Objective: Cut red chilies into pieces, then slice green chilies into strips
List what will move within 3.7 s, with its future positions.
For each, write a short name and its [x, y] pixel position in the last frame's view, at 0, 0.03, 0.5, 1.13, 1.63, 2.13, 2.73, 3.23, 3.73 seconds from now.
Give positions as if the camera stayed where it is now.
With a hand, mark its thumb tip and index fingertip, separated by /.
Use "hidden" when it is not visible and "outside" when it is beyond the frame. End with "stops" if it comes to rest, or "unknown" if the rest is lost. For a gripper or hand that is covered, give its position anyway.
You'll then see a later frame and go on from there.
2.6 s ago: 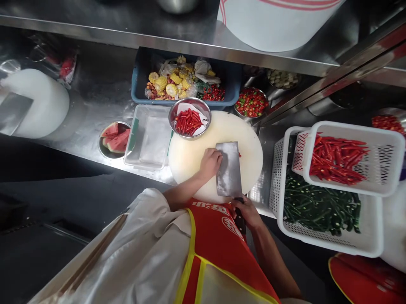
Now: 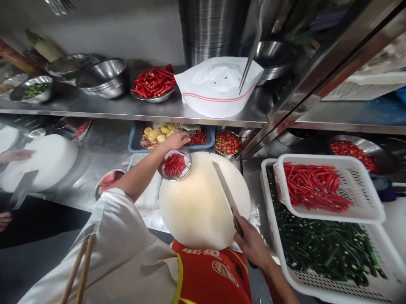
cleaver with black handle: [226, 193] [226, 194] [212, 202] [208, 199] stops
small steel bowl of red chilies: [175, 163] [174, 163] [177, 177] [183, 188] [184, 189] [183, 188] [183, 188] [177, 192] [177, 192]
wide steel bowl: [154, 86] [154, 86] [154, 86] [154, 86] [154, 86] [154, 86] [154, 86] [154, 86] [137, 98]
left hand: [189, 138]/[188, 139] [186, 140]/[184, 141] [169, 168]/[167, 168] [132, 97]/[143, 104] [119, 172]/[140, 163] [176, 280]/[180, 277] [174, 276]/[182, 264] [137, 105]/[142, 110] [127, 105]/[125, 106]
right hand: [237, 232]/[229, 212] [236, 234]/[228, 214] [216, 193]/[214, 184] [197, 192]/[197, 190] [194, 193]/[198, 193] [208, 241]/[208, 235] [192, 211]/[196, 205] [182, 202]/[184, 207] [190, 195]/[198, 190]

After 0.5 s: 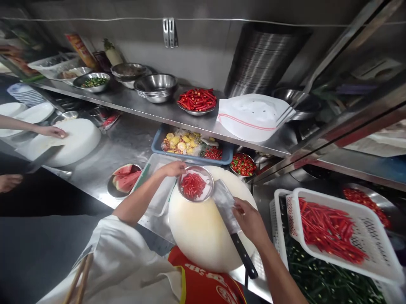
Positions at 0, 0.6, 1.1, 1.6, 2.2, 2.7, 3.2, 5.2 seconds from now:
small steel bowl of red chilies: [195, 183] [199, 196] [200, 197] [199, 196] [199, 196] [192, 197] [192, 197] hidden
wide steel bowl: [197, 102] [197, 102] [197, 102] [197, 102] [197, 102] [197, 102] [184, 107] [199, 187]
left hand: [190, 173]/[186, 173] [180, 106]/[185, 113] [152, 164]/[167, 161] [172, 294]/[173, 294] [176, 286]/[183, 276] [182, 113]/[184, 118] [175, 111]/[172, 111] [173, 165]/[181, 169]
right hand: [233, 208]/[230, 199] [212, 203]/[212, 201] [210, 202]/[212, 204] [217, 256]/[216, 251] [206, 220]/[208, 216] [196, 209]/[198, 214] [208, 203]/[213, 201] [219, 188]/[219, 183]

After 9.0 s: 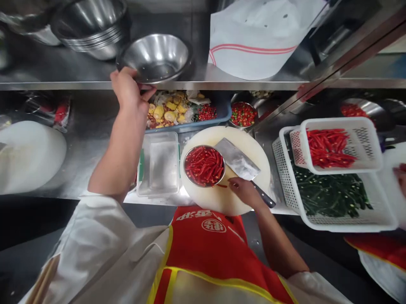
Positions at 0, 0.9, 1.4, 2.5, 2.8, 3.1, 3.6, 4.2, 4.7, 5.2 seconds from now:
wide steel bowl: [155, 59] [160, 48] stops
blue tub of corn and vegetables: [184, 111] [184, 111] [184, 111] [184, 111] [184, 111] [184, 111] [184, 111] [184, 111] [176, 111] [168, 106]
single red chili: [222, 186] [213, 183] hidden hidden hidden hidden hidden hidden hidden hidden
left hand: [125, 73]/[129, 69] [202, 176]/[198, 158] [209, 178]/[205, 158] [215, 174]/[210, 153] [216, 175]/[213, 155] [195, 160]/[193, 151] [182, 173]/[185, 179] [173, 133]/[177, 133] [182, 121]/[185, 121] [168, 115]/[173, 115]
right hand: [231, 183]/[227, 180] [216, 186]/[212, 185] [213, 189]/[207, 184] [221, 167]/[223, 161] [218, 164]/[219, 158] [223, 163]/[223, 162] [221, 169]/[219, 171] [221, 179]/[220, 181] stops

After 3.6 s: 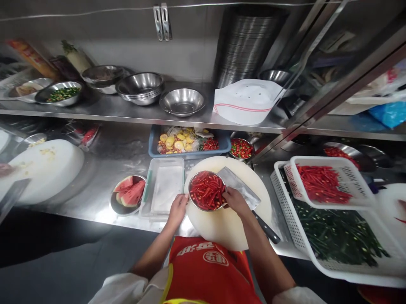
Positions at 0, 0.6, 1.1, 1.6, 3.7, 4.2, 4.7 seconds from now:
small steel bowl of red chilies: [207, 191] [209, 196] [208, 196] [209, 195] [222, 138] stops
blue tub of corn and vegetables: [190, 141] [190, 141] [186, 141] [180, 137] [180, 140] [175, 140] [175, 140]
left hand: [188, 195]/[189, 202] [182, 158]/[186, 159] [190, 150]/[192, 149] [179, 144]/[183, 144] [177, 146]/[175, 147] [137, 186]/[134, 184] [117, 208]/[113, 209]
right hand: [223, 195]/[222, 197] [223, 205]/[222, 208] [224, 203]/[222, 207] [225, 203]/[225, 206] [224, 157]/[223, 156] unknown

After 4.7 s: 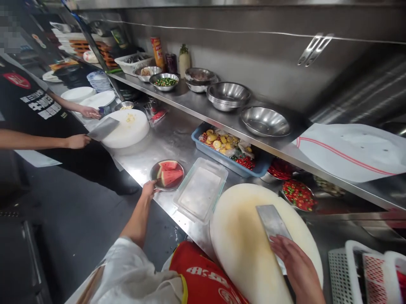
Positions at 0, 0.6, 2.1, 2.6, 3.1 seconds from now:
steel bowl of watermelon slices: [167, 175] [191, 126] [206, 99] [218, 98] [219, 98]
left hand: [159, 182]/[157, 182] [170, 131]/[170, 129] [203, 105]/[202, 107] [215, 103]/[216, 109] [188, 183]/[185, 179]
right hand: [282, 242]/[279, 239] [275, 235]/[268, 232] unknown

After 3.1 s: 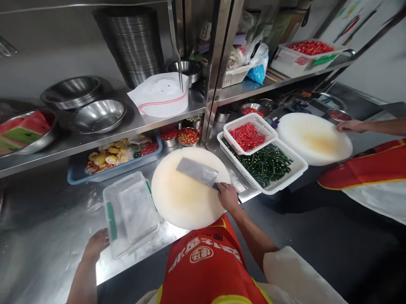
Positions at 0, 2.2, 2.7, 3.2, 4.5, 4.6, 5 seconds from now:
clear plastic container with green clips: [131, 214] hidden [291, 197] [273, 181] [255, 175] [256, 174] [261, 171]
large white basket of green chilies: [263, 160] [264, 159] [248, 146] [241, 134] [236, 135] [236, 134] [240, 135]
small white basket of red chilies: [250, 133] [254, 129] [236, 119] [236, 111] [229, 114] stops
left hand: [112, 227]/[105, 229] [241, 148]/[238, 147] [227, 133]/[224, 135] [242, 145]/[239, 141] [248, 153]/[251, 139] stops

